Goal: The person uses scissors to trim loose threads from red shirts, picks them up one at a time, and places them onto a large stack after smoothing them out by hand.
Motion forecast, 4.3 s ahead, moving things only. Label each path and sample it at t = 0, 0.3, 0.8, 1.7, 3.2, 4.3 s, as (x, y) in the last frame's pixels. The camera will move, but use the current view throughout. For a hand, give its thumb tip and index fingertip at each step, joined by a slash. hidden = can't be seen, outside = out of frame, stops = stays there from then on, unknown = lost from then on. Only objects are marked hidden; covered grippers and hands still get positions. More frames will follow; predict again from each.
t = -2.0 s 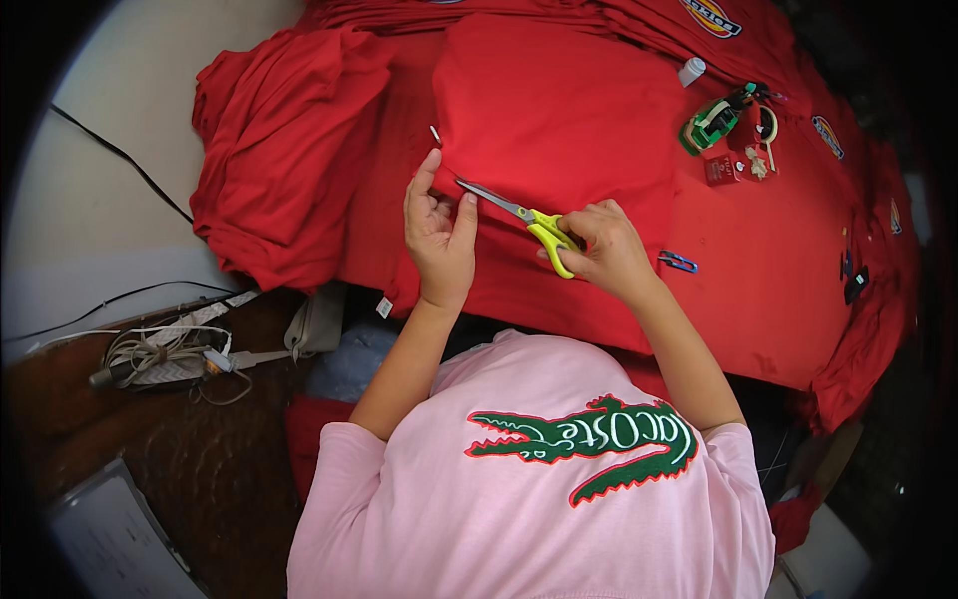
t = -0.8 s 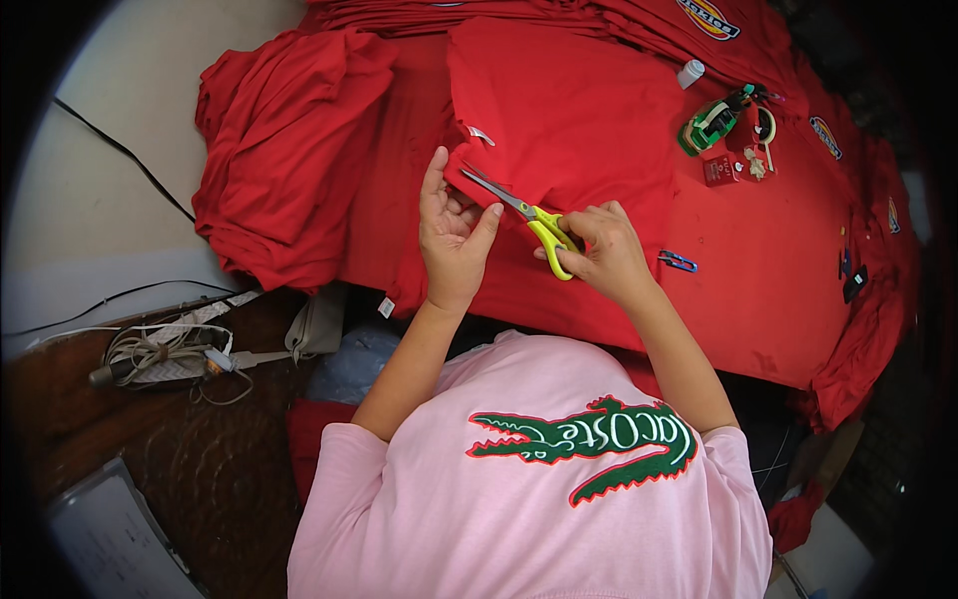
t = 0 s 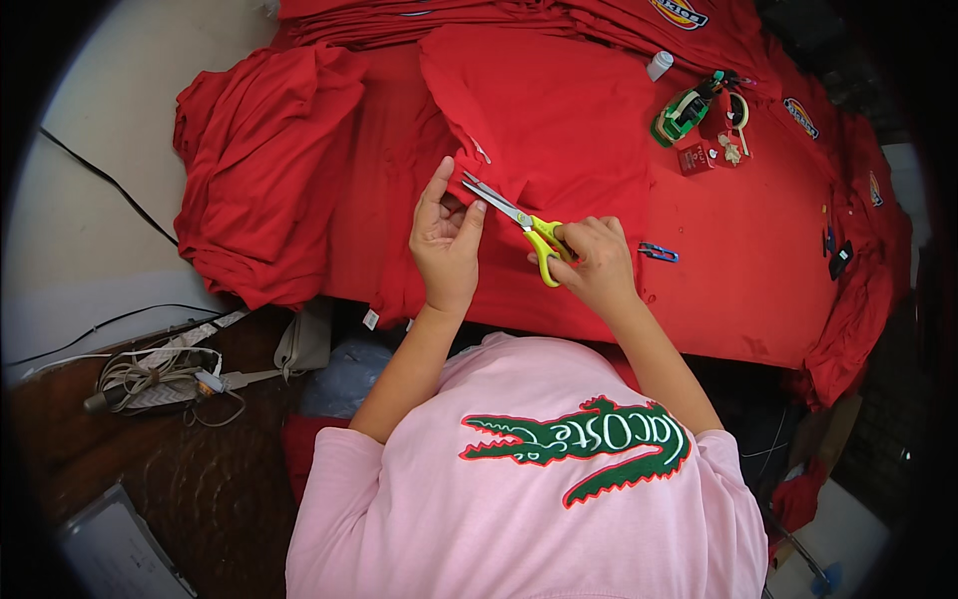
yellow-handled scissors: (530, 223) (544, 222) (544, 223) (530, 214) (527, 215) (695, 253)
left hand: (482, 202)/(445, 158) (485, 207)/(447, 163) (491, 205)/(429, 154) (502, 216)/(420, 154) (513, 232)/(433, 160) (451, 229)/(456, 194)
right hand: (543, 257)/(563, 243) (552, 261)/(573, 249) (555, 263)/(580, 238) (546, 254)/(566, 224) (547, 252)/(564, 241) (488, 242)/(493, 183)

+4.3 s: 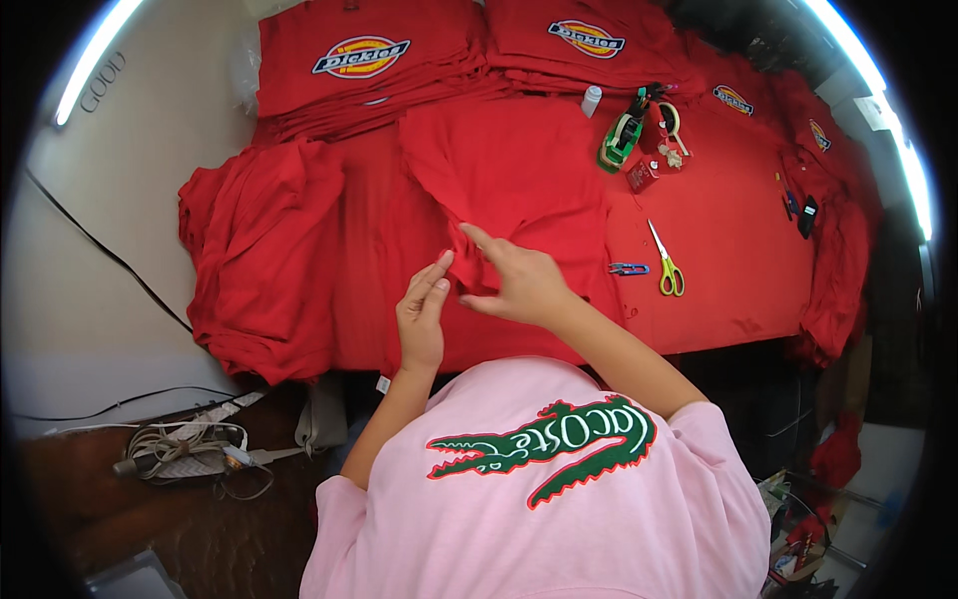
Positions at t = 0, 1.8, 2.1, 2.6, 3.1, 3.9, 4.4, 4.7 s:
yellow-handled scissors: (665, 259) (665, 259) (665, 259) (665, 259) (665, 259) (665, 259) (667, 256) (517, 308)
red sleeveless Dickies shirt: (509, 180) (489, 230) (487, 231) (485, 241) (482, 242) (514, 229) (528, 225) (518, 230)
left hand: (444, 284)/(444, 254) (381, 389)/(384, 384) (385, 354)/(388, 356) (371, 360)/(372, 356) (400, 369)/(397, 355) (459, 348)/(450, 332) (488, 314)/(454, 267) (461, 299)/(433, 265)
right hand: (478, 292)/(473, 239) (591, 333)/(586, 307) (534, 324)/(534, 313) (577, 315)/(585, 315) (563, 334)/(564, 316) (572, 292)/(581, 283) (656, 273)/(651, 278) (542, 335)/(549, 317)

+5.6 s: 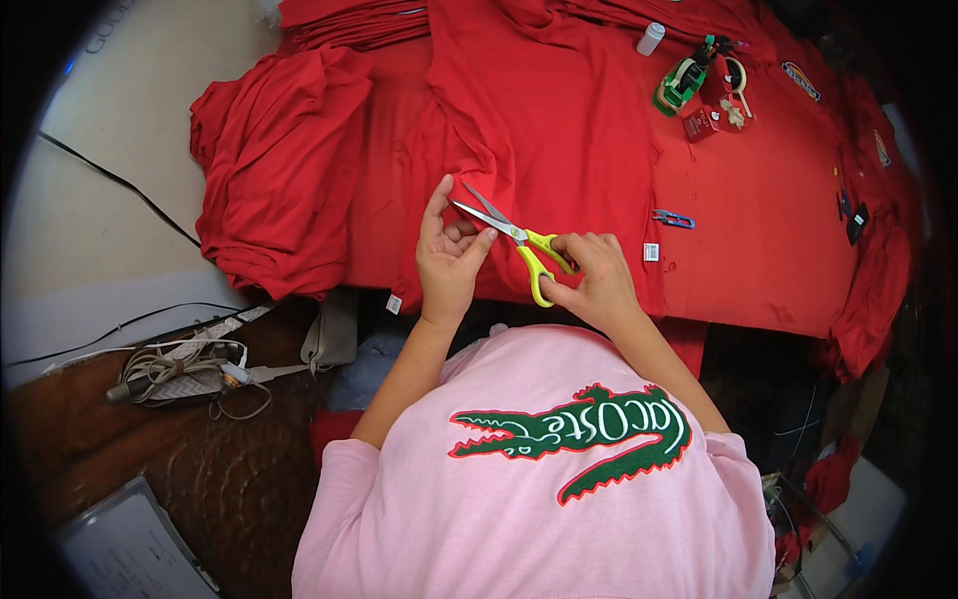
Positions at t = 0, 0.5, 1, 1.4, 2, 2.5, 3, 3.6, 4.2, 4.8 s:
yellow-handled scissors: (522, 237) (521, 238) (570, 207) (720, 237) (715, 230) stops
red sleeveless Dickies shirt: (554, 150) (553, 151) (552, 146) (553, 146) (540, 116) (530, 116) (598, 184) (480, 200) (495, 210) (635, 228)
left hand: (495, 234)/(449, 178) (496, 239)/(446, 181) (494, 242)/(441, 184) (462, 240)/(430, 197) (356, 322)/(358, 312) (472, 207)/(453, 187) (540, 114)/(559, 113) (473, 267)/(444, 228) (451, 329)/(439, 311) (558, 263)/(566, 222)
right hand: (545, 278)/(559, 256) (541, 278)/(553, 258) (587, 246)/(595, 237) (716, 255)/(728, 259) (521, 216)/(501, 204) (489, 199)/(474, 205) (676, 146)/(686, 51) (482, 141)/(428, 189) (513, 55)/(505, 77) (672, 410)/(568, 388)

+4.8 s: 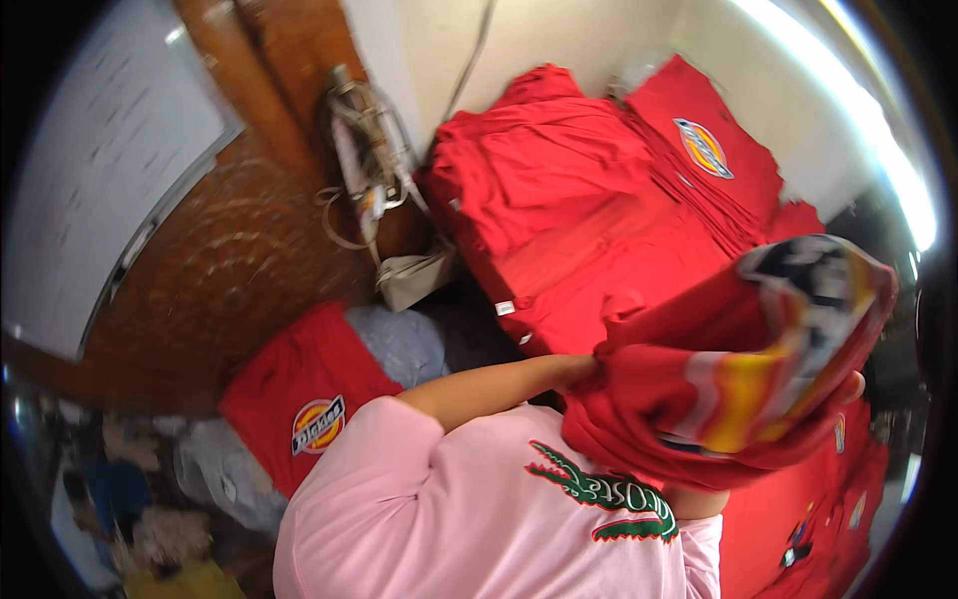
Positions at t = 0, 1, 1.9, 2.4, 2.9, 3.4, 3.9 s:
red sleeveless Dickies shirt: (718, 382) (794, 268) (784, 245) (639, 335) (638, 337) (629, 340) (624, 342)
left hand: (674, 363)/(681, 356) (619, 136)/(644, 105) (599, 132)/(619, 84) (479, 353)/(483, 341) (624, 336)/(648, 310) (624, 289)/(632, 255) (400, 327)/(385, 289)
right hand: (765, 389)/(729, 357) (852, 449)/(864, 442) (863, 428)/(878, 414) (619, 495)/(620, 492) (627, 337)/(652, 318) (690, 347)/(719, 335) (699, 354)/(722, 344)

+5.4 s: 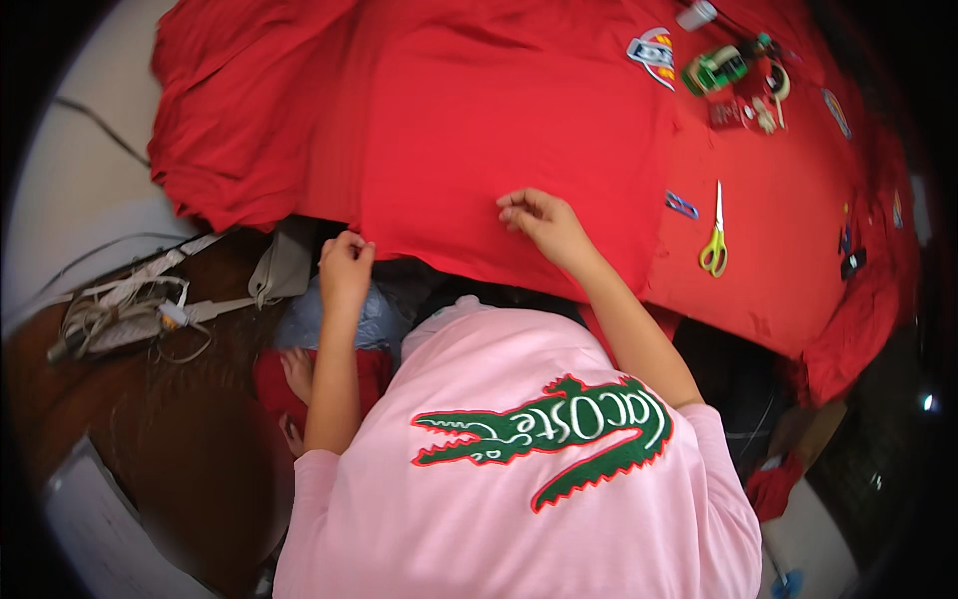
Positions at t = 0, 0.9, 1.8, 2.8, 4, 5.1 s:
red sleeveless Dickies shirt: (509, 135) (617, 190) (510, 115) (523, 132) (501, 122) (692, 51)
left hand: (372, 243)/(358, 246) (408, 348)/(515, 269) (353, 237)/(374, 218) (496, 67)/(476, 22) (402, 265)/(365, 244) (506, 228)/(488, 145)
right hand: (508, 214)/(506, 192) (865, 189)/(863, 173) (655, 284)/(641, 270) (594, 57)/(613, 31) (552, 286)/(560, 247) unknown

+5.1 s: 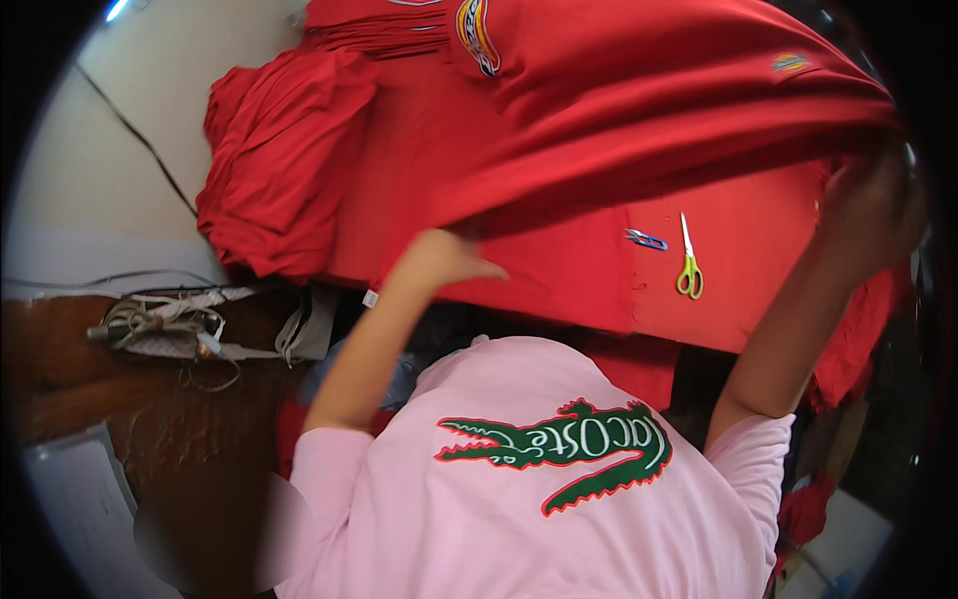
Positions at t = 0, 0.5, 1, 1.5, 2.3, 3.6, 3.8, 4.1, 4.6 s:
red sleeveless Dickies shirt: (629, 105) (607, 79) (559, 5) (514, 213) (513, 256) (520, 200) (526, 197) (518, 185) (517, 210)
left hand: (499, 273)/(481, 210) (165, 5)/outside unknown

